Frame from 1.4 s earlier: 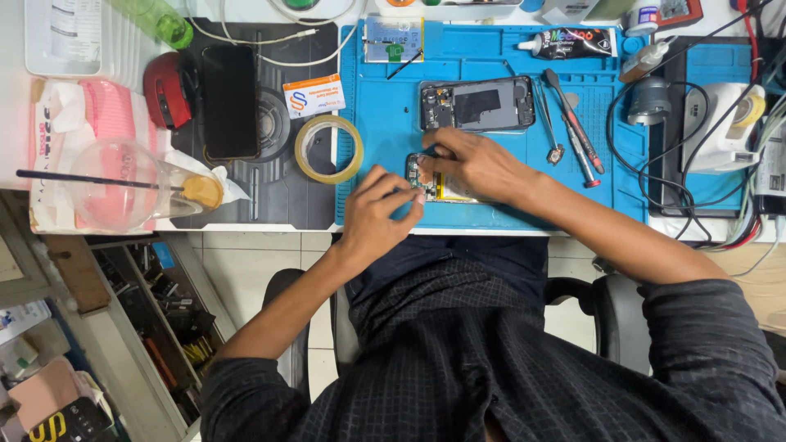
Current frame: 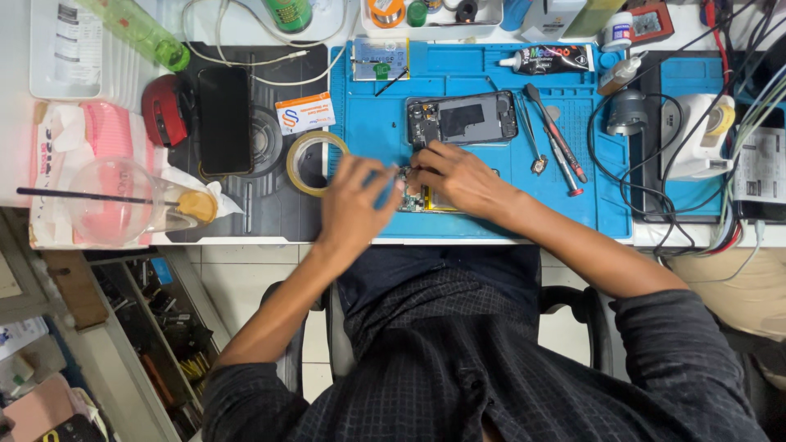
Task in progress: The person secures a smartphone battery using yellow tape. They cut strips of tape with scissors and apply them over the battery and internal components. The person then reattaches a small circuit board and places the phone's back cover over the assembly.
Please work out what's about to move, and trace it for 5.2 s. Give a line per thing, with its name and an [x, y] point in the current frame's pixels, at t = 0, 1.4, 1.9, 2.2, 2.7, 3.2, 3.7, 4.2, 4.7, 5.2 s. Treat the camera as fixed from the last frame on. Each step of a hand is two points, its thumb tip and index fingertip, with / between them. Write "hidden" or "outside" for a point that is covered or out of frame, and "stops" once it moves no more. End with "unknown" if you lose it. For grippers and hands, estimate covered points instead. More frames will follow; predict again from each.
left hand: [396, 182]/[386, 168] [407, 199]/[401, 158] [419, 223]/[419, 174] [412, 218]/[410, 171] [411, 217]/[408, 178] [412, 217]/[413, 177] [409, 218]/[408, 184] [405, 219]/[407, 200] [409, 221]/[406, 206] [414, 225]/[404, 210]
right hand: [428, 192]/[416, 180] [444, 188]/[420, 178] [442, 195]/[425, 185] [446, 194]/[425, 183] [447, 193]/[427, 183] [452, 192]/[431, 176] [441, 190]/[427, 173] [448, 196]/[424, 185] [447, 201]/[419, 199] [442, 204]/[411, 203]

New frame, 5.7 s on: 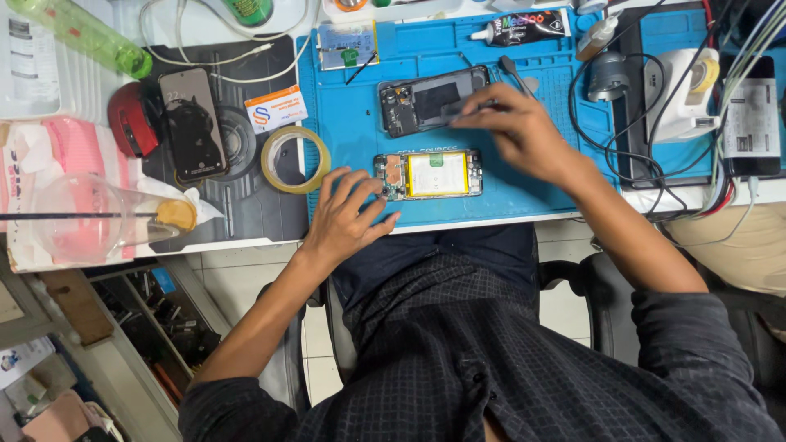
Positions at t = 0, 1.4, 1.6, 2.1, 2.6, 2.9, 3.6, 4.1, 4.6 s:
left hand: [397, 217]/[380, 204] [470, 202]/[468, 179] [471, 200]/[467, 179] [471, 208]/[468, 184] [470, 204]/[466, 183] [468, 202]/[468, 178] [471, 205]/[465, 183] [452, 189]/[461, 143] [455, 154]/[462, 111]
right hand: [494, 136]/[453, 131] [498, 153]/[471, 151] [503, 156]/[472, 152] [500, 157]/[476, 152] [499, 172]/[474, 168] [496, 173]/[476, 167] [496, 170]/[477, 168] [535, 146]/[543, 115] [526, 161]/[532, 133]

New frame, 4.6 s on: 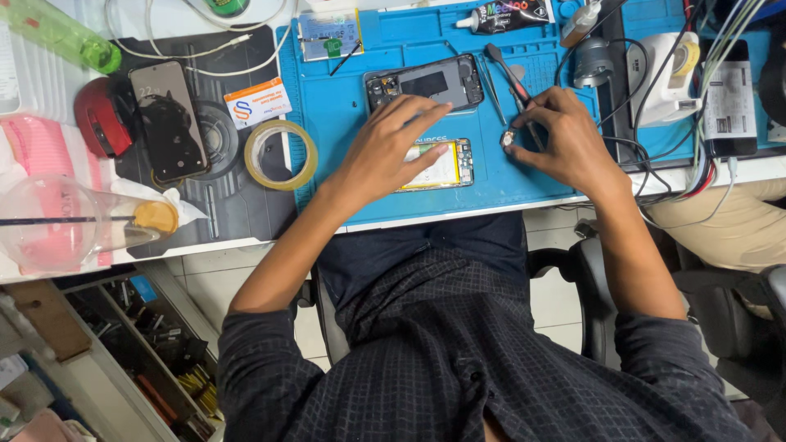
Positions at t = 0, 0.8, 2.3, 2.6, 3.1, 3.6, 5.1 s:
small circuit board module: [507, 140] [485, 147] [488, 163] [501, 137] [477, 154] [471, 170] [471, 174]
left hand: [442, 150]/[447, 105] [484, 161]/[481, 122] [513, 177]/[468, 171] [500, 176]/[458, 147] [452, 148]/[448, 137] [457, 174]/[466, 156] [473, 184]/[463, 167]
right hand: [513, 153]/[518, 125] [493, 137]/[489, 123] [514, 165]/[468, 162] [519, 140]/[479, 129] [487, 165]/[484, 127] [476, 183]/[477, 157] [476, 172]/[476, 161]

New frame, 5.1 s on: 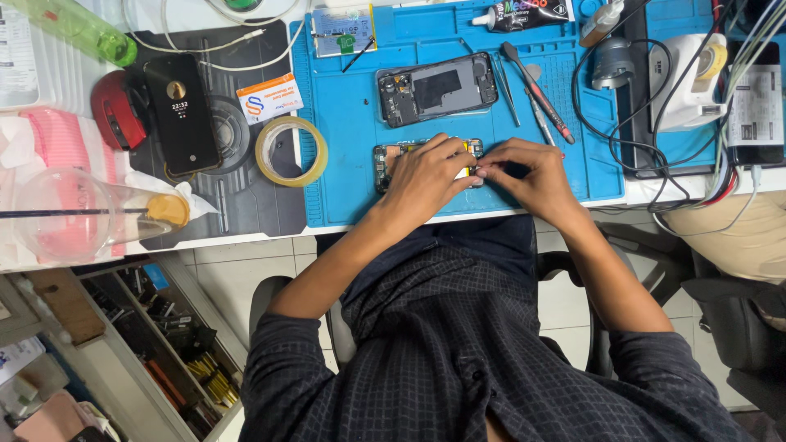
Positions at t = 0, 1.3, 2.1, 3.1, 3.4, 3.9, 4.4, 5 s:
left hand: [478, 185]/[469, 167] [477, 185]/[466, 168] [475, 185]/[475, 165] [466, 193]/[464, 178] [456, 193]/[467, 177] [455, 196]/[462, 182] [459, 202]/[470, 175] [456, 202]/[461, 177]
right hand: [483, 172]/[483, 162] [492, 174]/[491, 162] [491, 195]/[485, 178] [484, 191]/[486, 172] [478, 204]/[482, 179] [475, 202]/[479, 172] [474, 199]/[478, 166] [470, 196]/[477, 170]

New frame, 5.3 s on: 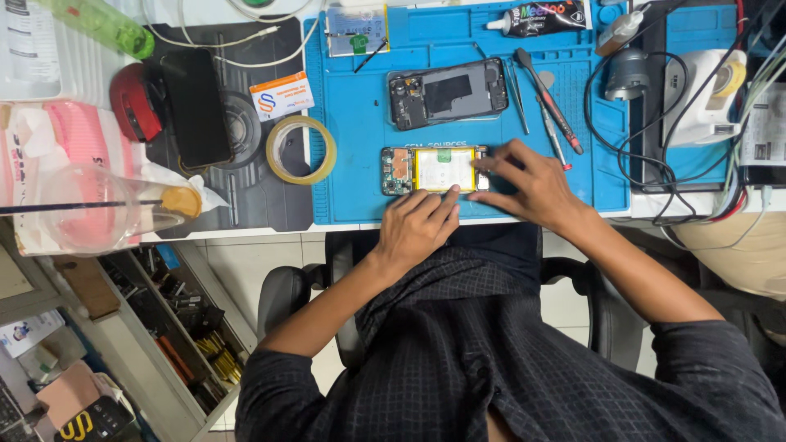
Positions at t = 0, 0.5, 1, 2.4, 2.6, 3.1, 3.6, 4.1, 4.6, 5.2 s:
opened smartphone with yellow-edged battery: [435, 169] [437, 174] [436, 171] [436, 173] [436, 176] [437, 173] [438, 173] [437, 178] [468, 94] [458, 105]
left hand: [456, 209]/[456, 189] [442, 189]/[437, 164] [438, 194]/[432, 160] [433, 201]/[432, 161] [431, 202]/[431, 160] [429, 200]/[423, 161] [431, 202]/[423, 156] [410, 208]/[403, 143] [436, 121]/[422, 57] [440, 117]/[440, 77]
right hand: [474, 200]/[479, 165] [454, 202]/[463, 159] [454, 199]/[458, 156] [452, 203]/[457, 159] [452, 205]/[456, 160] [452, 203]/[469, 160] [452, 204]/[468, 161] [457, 212]/[464, 142] [468, 142]/[493, 102] [482, 122]/[485, 113]

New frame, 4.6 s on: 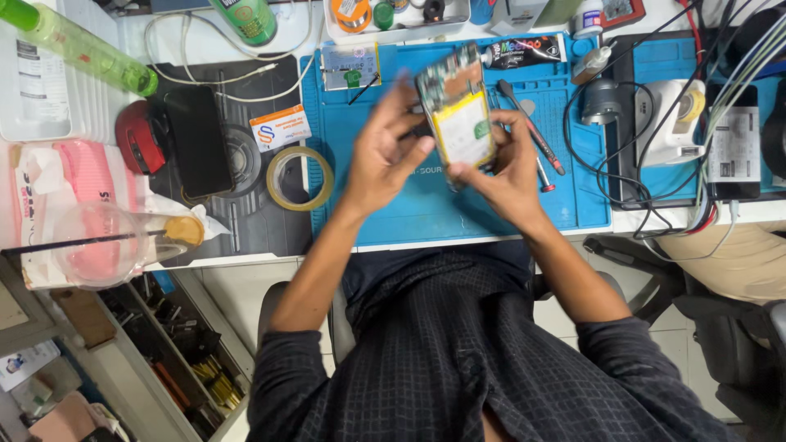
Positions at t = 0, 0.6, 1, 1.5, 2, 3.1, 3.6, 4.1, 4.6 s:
opened smartphone with yellow-edged battery: [458, 117] [448, 125] [442, 131] [435, 124] [453, 108] [457, 121] [458, 121] [453, 121] [443, 133]
left hand: [429, 144]/[414, 84] [431, 138]/[430, 99] [443, 148]/[429, 90] [429, 127]/[417, 102] [437, 133]/[417, 86] [423, 138]/[447, 116] [424, 141]/[443, 116] [421, 142]/[441, 117] [420, 140]/[435, 122]
right hand: [459, 162]/[481, 123] [471, 140]/[473, 132] [459, 147]/[445, 139] [464, 143]/[457, 138] [474, 136]/[475, 123] [473, 141]/[493, 109] [494, 97]/[493, 76] [476, 74]/[473, 80] [468, 89]/[463, 94]

